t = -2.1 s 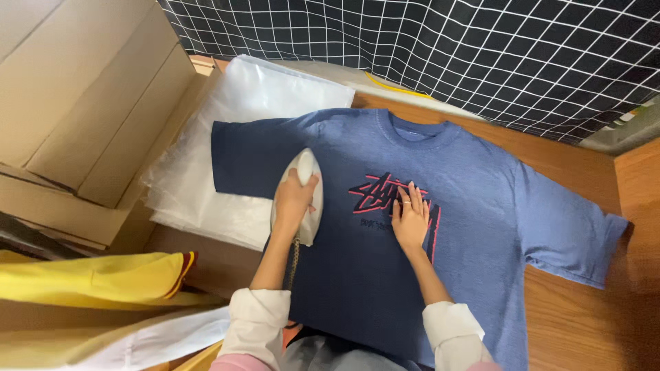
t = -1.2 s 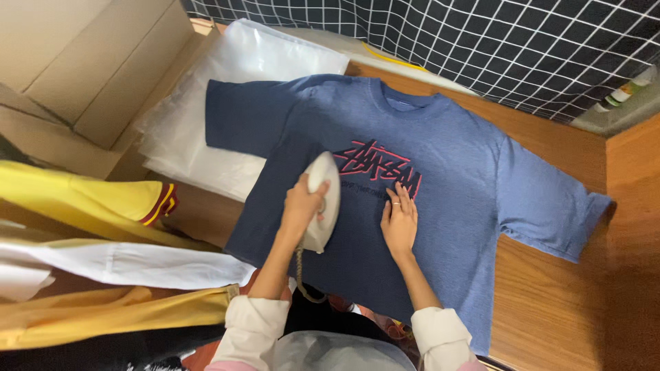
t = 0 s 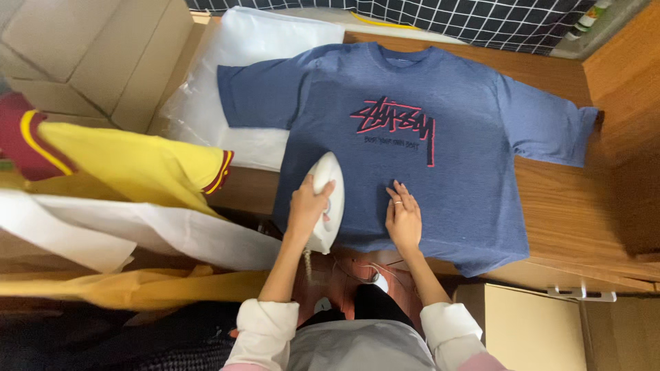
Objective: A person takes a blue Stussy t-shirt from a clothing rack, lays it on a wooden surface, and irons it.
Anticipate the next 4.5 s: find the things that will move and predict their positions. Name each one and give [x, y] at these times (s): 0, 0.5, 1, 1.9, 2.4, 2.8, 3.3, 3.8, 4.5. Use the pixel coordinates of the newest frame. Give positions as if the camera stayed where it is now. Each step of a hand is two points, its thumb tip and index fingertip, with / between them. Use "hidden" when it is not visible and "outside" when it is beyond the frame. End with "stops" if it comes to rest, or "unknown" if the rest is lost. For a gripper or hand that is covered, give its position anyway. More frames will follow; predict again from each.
white corded clothes iron: [322, 202] [280, 216] [352, 203] [492, 215] [513, 217] [415, 174] [469, 151] [473, 144] [403, 120]
left hand: [331, 185]/[322, 187] [301, 190]/[289, 197] [352, 176]/[353, 181] [340, 172]/[335, 157] [351, 163]/[346, 153] [365, 144]/[362, 130] [356, 138]/[351, 124] [358, 134]/[351, 121] [360, 106]/[354, 91]
right hand: [391, 203]/[387, 190] [355, 201]/[353, 186] [352, 191]/[353, 186] [511, 199]/[509, 206] [520, 202]/[530, 204] [413, 163]/[419, 156] [476, 134]/[478, 136] [471, 121]/[473, 123] [403, 106]/[404, 107]

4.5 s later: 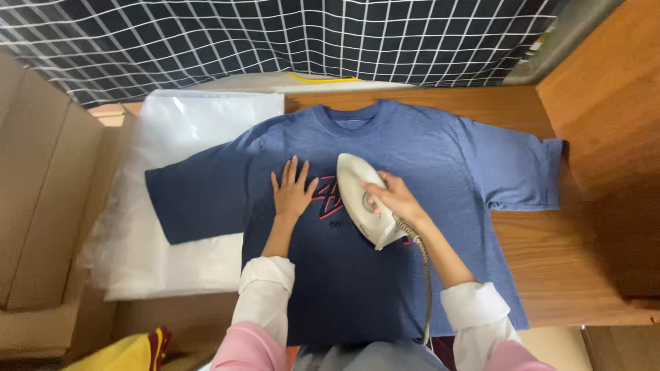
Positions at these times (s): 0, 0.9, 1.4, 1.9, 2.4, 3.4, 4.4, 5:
white corded clothes iron: [367, 201] [405, 173] [416, 151] [426, 166] [476, 190] [503, 169] [551, 176] [558, 193]
left hand: [316, 181]/[307, 163] [319, 163]/[305, 147] [318, 158]/[303, 143] [318, 155]/[303, 142] [390, 176]/[382, 161] [459, 171]/[452, 156] stops
right hand: [364, 187]/[365, 184] [405, 158]/[405, 166] [415, 131]/[424, 137] [432, 139]/[436, 150] [482, 167]/[484, 171] [500, 149]/[496, 149] [553, 157]/[559, 161] [557, 176]/[556, 178]

